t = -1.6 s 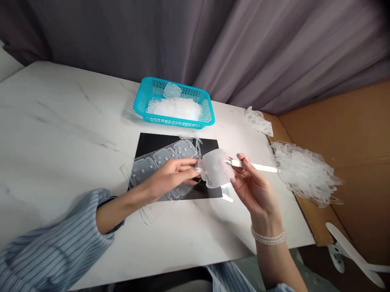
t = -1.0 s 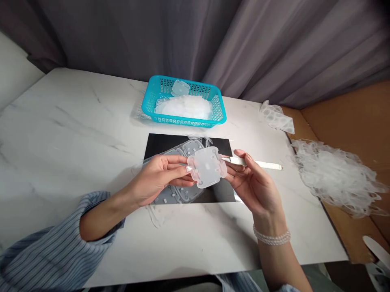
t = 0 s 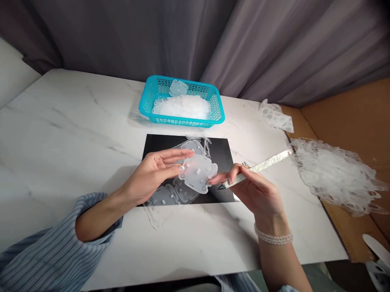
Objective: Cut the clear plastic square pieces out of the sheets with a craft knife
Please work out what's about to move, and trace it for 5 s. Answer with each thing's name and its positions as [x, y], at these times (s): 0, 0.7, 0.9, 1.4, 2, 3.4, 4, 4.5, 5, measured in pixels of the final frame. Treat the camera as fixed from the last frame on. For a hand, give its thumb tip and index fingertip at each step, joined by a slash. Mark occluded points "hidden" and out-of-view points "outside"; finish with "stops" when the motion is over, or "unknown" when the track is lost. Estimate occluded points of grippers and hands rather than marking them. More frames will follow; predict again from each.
white-handled craft knife: [257, 168] [259, 167] [258, 166] [264, 165] [265, 168] [206, 158] [204, 172] [196, 174] [294, 147]
clear plastic square piece: [199, 173] [200, 169] [200, 174] [170, 103] hidden hidden hidden hidden hidden
clear plastic square piece: [194, 148] [194, 148] [194, 148] [194, 148] [194, 148] [194, 148] [194, 148] [194, 148] [245, 145]
left hand: [188, 166]/[194, 151] [190, 168]/[187, 138] [193, 170]/[191, 149] [180, 110]/[178, 90] [200, 138]/[206, 141] [179, 168]/[185, 156] [178, 169]/[184, 158] [178, 168]/[184, 157] [179, 171]/[188, 158]
right hand: [241, 166]/[232, 185] [243, 163]/[232, 178] [242, 163]/[232, 178] [250, 153]/[230, 157] [253, 159]/[238, 163] [189, 154]/[183, 153] [190, 162]/[183, 159] [185, 160]/[175, 154] [264, 137]/[262, 137]

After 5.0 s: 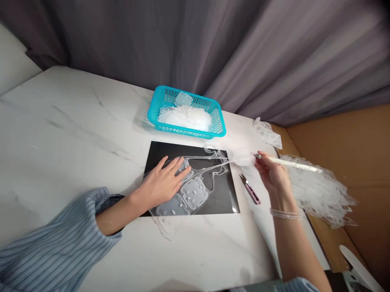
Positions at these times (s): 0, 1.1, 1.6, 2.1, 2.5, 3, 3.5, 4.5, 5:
white-handled craft knife: [286, 163] [243, 188] [228, 169] [279, 212] [280, 190] [276, 187] [262, 199] [270, 190] [271, 189]
clear molded plastic sheet: [182, 187] [184, 187] [183, 186] [192, 186] stops
clear plastic square piece: [243, 157] [193, 171] [203, 177] [198, 171] [207, 165] [209, 163] [204, 167] [203, 163] [203, 163]
left hand: [182, 179]/[191, 167] [207, 171]/[206, 171] [223, 181]/[222, 184] [216, 167]/[217, 161] [204, 162]/[213, 159] [197, 152]/[206, 161] [193, 164]/[203, 151] [199, 161]/[202, 147] [197, 160]/[203, 148]
right hand: [260, 152]/[259, 151] [212, 169]/[229, 171] [224, 159]/[232, 165] [223, 171]/[246, 182] [226, 163]/[248, 172] [227, 160]/[248, 171] [227, 171]/[250, 188] [221, 166]/[240, 172] [222, 165]/[241, 172]

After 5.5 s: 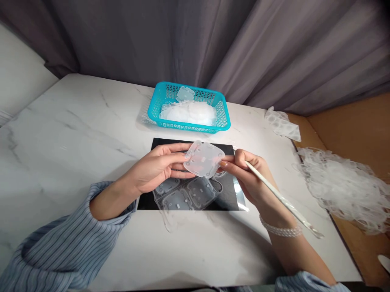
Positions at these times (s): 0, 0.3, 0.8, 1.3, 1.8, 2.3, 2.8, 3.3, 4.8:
white-handled craft knife: [277, 194] [279, 199] [268, 227] [280, 228] [287, 228] [286, 227] [256, 217] [233, 165] [200, 183]
clear plastic square piece: [204, 159] [207, 158] [204, 169] [207, 194] [211, 195] [214, 186] [197, 147] hidden hidden
left hand: [193, 155]/[200, 145] [191, 154]/[197, 145] [200, 172]/[212, 165] [210, 179]/[204, 168] [208, 188]/[218, 193] [211, 178]/[217, 185] [185, 146]/[181, 124] [184, 121]/[179, 97] [174, 191]/[179, 177]
right hand: [221, 162]/[246, 172] [225, 163]/[251, 177] [225, 191]/[252, 217] [229, 191]/[268, 223] [230, 194]/[275, 233] [233, 191]/[276, 230] [222, 181]/[238, 196] [224, 158]/[236, 162] [180, 174]/[174, 174]

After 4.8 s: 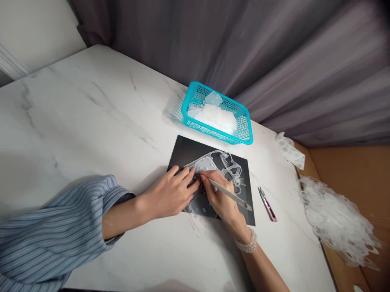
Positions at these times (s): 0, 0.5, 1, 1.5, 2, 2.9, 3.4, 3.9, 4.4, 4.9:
white-handled craft knife: [225, 191] [215, 208] [222, 193] [300, 190] [305, 214] [245, 184] [332, 238] [338, 237] [333, 224] [316, 200]
clear molded plastic sheet: [206, 180] [207, 182] [205, 183] [208, 188] [213, 190] [210, 187] [232, 190] stops
clear plastic square piece: [206, 165] [206, 165] [206, 165] [255, 173] [211, 184] [222, 188] [225, 181] [229, 189] [236, 170] [234, 174]
left hand: [193, 193]/[198, 179] [193, 193]/[196, 180] [191, 193]/[198, 176] [196, 192]/[204, 177] [229, 182]/[227, 183] [243, 190]/[238, 194] [246, 186]/[255, 182] [251, 183]/[256, 184] [237, 169]/[243, 167] [230, 167]/[240, 170]
right hand: [204, 177]/[196, 175] [202, 185]/[194, 173] [211, 175]/[202, 168] [281, 174]/[271, 169] [263, 182]/[252, 187] [235, 170]/[247, 180] [262, 196]/[301, 220] [264, 192]/[298, 217] [267, 176]/[292, 199] [257, 172]/[277, 185]

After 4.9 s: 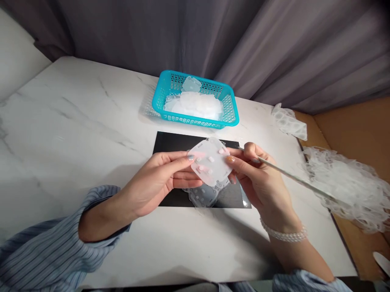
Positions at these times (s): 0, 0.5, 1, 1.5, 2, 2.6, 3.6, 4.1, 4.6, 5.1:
white-handled craft knife: [289, 176] [305, 188] [313, 211] [307, 202] [310, 213] [303, 196] [135, 212] [199, 175] [231, 157] [249, 146]
clear plastic square piece: [211, 161] [212, 161] [212, 164] [215, 177] [219, 181] [220, 170] hidden hidden hidden hidden
left hand: [196, 156]/[206, 158] [195, 158]/[202, 159] [198, 162]/[205, 159] [203, 166]/[211, 163] [205, 170]/[212, 165] [207, 179]/[211, 163] [153, 74]/[148, 74] unknown
right hand: [227, 156]/[253, 165] [233, 159]/[262, 171] [234, 171]/[267, 179] [234, 166]/[264, 174] [239, 169]/[276, 185] [239, 161]/[269, 170] [118, 216]/[146, 201] unknown

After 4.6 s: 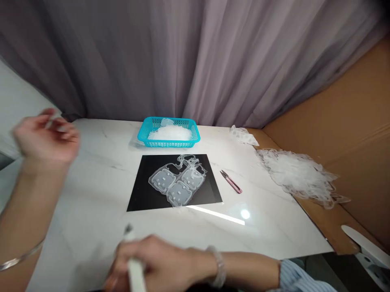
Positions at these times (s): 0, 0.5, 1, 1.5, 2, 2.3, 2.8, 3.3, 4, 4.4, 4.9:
white-handled craft knife: [193, 161] [211, 154] [211, 156] [230, 171] [216, 187] [212, 190] [214, 199] [205, 211] [222, 178] [280, 167] [215, 164]
clear molded plastic sheet: [177, 180] [180, 182] [179, 184] [178, 181] [179, 182] [178, 180] [178, 180] [177, 181] [178, 182] [175, 183] [168, 182]
clear plastic square piece: [193, 178] [193, 178] [193, 178] [193, 178] [193, 178] [193, 178] [193, 178] [193, 178] [191, 175] [252, 164] [195, 178]

